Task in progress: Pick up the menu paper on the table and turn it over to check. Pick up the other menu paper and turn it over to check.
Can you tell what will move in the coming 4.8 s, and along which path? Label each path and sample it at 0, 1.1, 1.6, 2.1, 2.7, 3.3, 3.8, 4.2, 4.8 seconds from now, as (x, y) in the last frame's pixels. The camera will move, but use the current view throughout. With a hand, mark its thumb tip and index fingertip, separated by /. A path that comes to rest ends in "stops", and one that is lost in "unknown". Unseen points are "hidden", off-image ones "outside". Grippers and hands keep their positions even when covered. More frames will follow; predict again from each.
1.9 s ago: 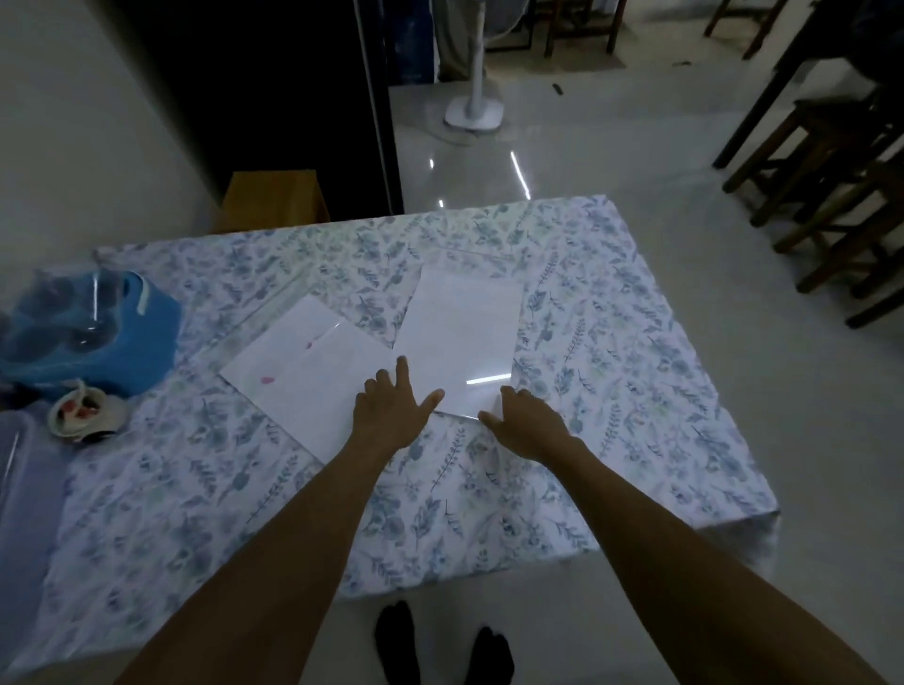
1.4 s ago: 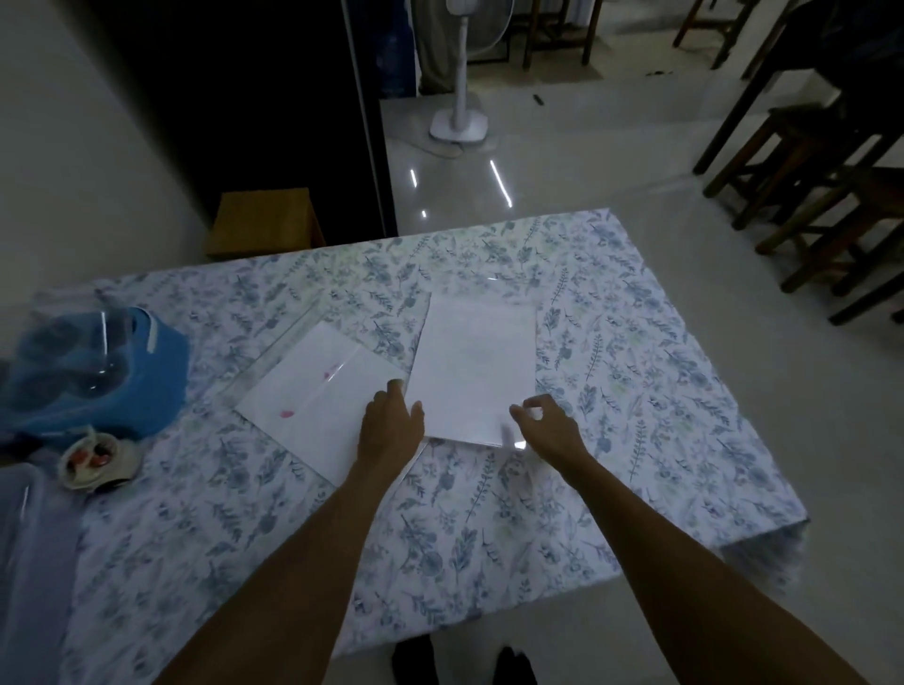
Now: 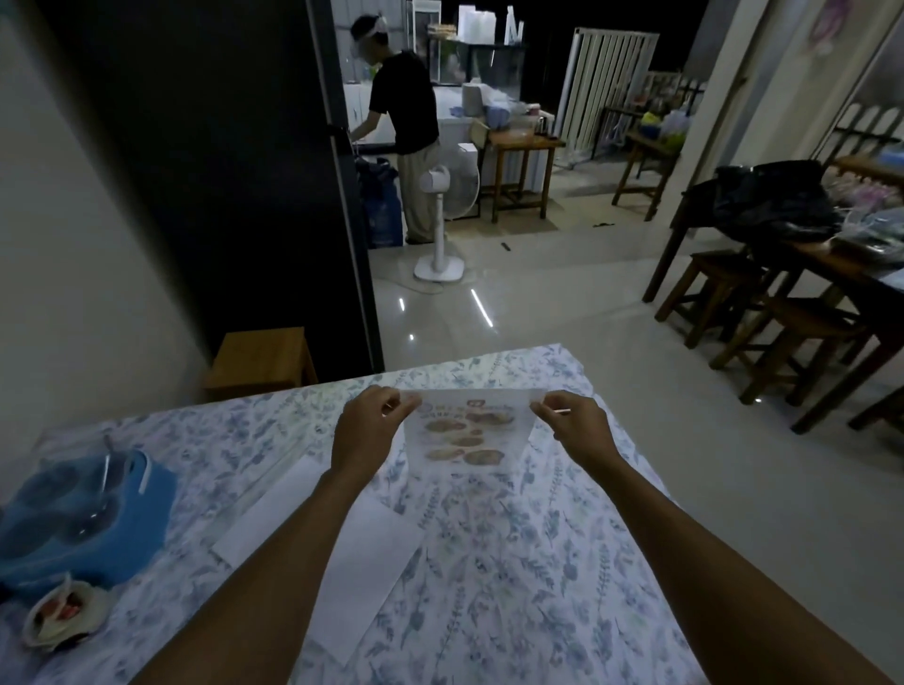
Thai food menu in clear stand: (468, 432) (467, 398) stops
Chinese food menu in clear stand: (328, 554) (328, 554) (328, 554) (328, 554) (328, 554) (319, 551) (323, 571) (304, 555) (289, 485)
left hand: (416, 396)/(404, 411) (420, 366)/(405, 369) (424, 376)/(406, 367) (382, 442)/(356, 432) (302, 566)/(270, 555) (301, 580)/(287, 578) (250, 590)/(261, 590) (221, 580)/(234, 560) (234, 494)/(235, 491)
right hand: (534, 402)/(535, 409) (519, 372)/(520, 373) (514, 387)/(526, 389) (451, 444)/(462, 451) (357, 535)/(378, 522) (377, 550)/(400, 521) (423, 561)/(401, 553) (400, 551)/(383, 540) (359, 457)/(364, 460)

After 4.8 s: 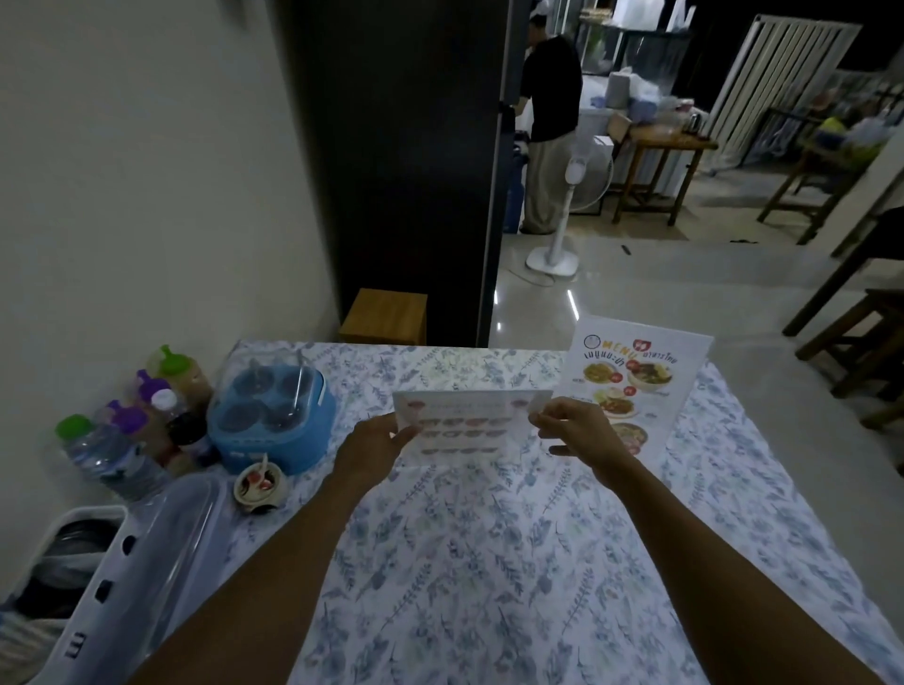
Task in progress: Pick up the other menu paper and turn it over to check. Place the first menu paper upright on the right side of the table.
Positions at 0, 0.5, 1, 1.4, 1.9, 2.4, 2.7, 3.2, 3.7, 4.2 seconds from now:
Chinese food menu in clear stand: (469, 425) (465, 401) (461, 392) (461, 390) (461, 391) (460, 391) (460, 391) (452, 391) stops
left hand: (418, 421)/(411, 420) (422, 389)/(408, 394) (418, 382)/(404, 393) (417, 383)/(405, 389) (417, 387)/(407, 390) (417, 389)/(403, 396) (422, 402)/(394, 415) (456, 415)/(424, 429) (565, 434)/(530, 434) (629, 409)/(587, 366)
right hand: (534, 416)/(536, 420) (521, 384)/(524, 386) (510, 372)/(518, 369) (509, 373)/(517, 366) (510, 377)/(518, 370) (510, 379)/(520, 374) (511, 394)/(529, 385) (540, 421)/(561, 414) (654, 452)/(680, 451) (708, 440)/(780, 433)

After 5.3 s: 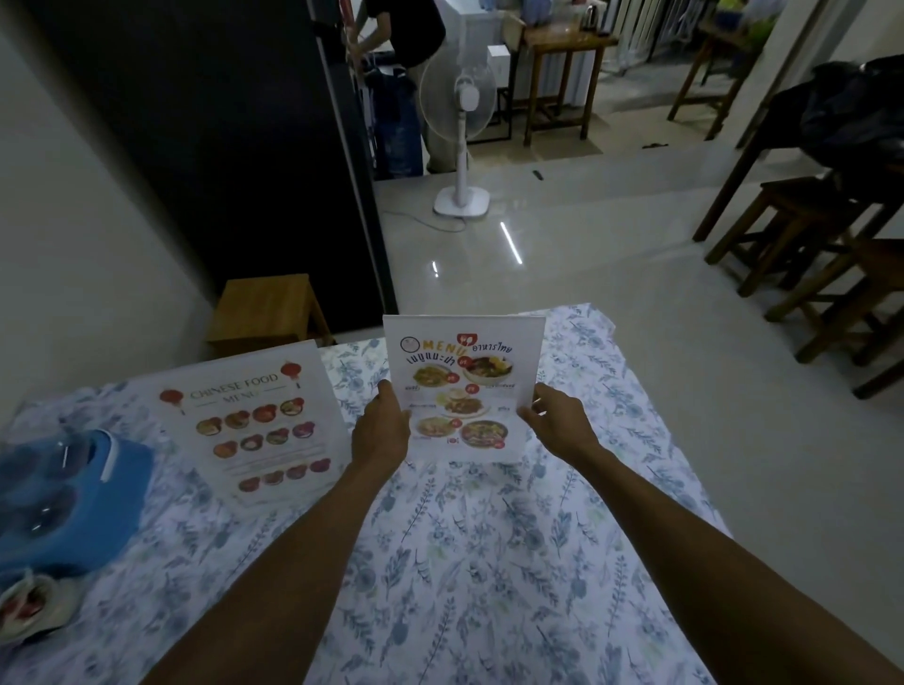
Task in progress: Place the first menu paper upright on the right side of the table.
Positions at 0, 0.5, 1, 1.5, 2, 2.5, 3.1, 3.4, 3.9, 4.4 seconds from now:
Thai food menu in clear stand: (463, 390) (483, 393) (563, 382) (611, 372) (592, 324) (570, 278) (565, 264) stops
left hand: (405, 411)/(392, 397) (423, 411)/(411, 398) (502, 389)/(492, 376) (553, 380)/(541, 371) (543, 337)/(530, 330) (530, 295)/(517, 292) (529, 282)/(515, 279) (533, 286)/(515, 278) (530, 283)/(509, 270) (456, 347)/(431, 332)
right hand: (523, 407)/(525, 396) (544, 410)/(545, 398) (621, 408)/(622, 400) (668, 400)/(670, 394) (643, 343)/(646, 339) (616, 289)/(619, 288) (609, 272)/(613, 272) (612, 273)/(620, 275) (601, 279)/(612, 278) (516, 330)/(528, 323)

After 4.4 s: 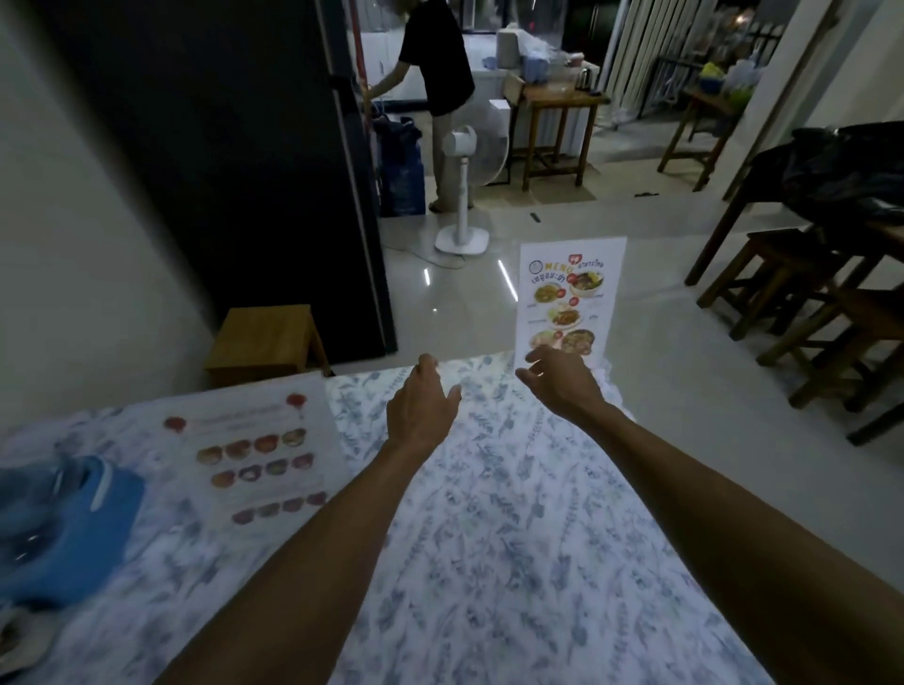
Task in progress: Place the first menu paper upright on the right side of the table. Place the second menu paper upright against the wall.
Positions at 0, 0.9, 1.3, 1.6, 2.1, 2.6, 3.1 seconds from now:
Chinese food menu in clear stand: (254, 463) (254, 463) (271, 458) (251, 420) (166, 360) (63, 379) (19, 373)
left hand: (458, 383)/(434, 367) (175, 543)/(145, 526) (229, 484)/(182, 470) (202, 434)/(159, 434) (106, 368)/(64, 368) outside outside
right hand: (516, 368)/(528, 361) (298, 505)/(312, 497) (332, 478)/(347, 454) (308, 413)/(316, 413) (206, 363)/(215, 363) (105, 377)/(114, 382) (59, 373)/(74, 365)

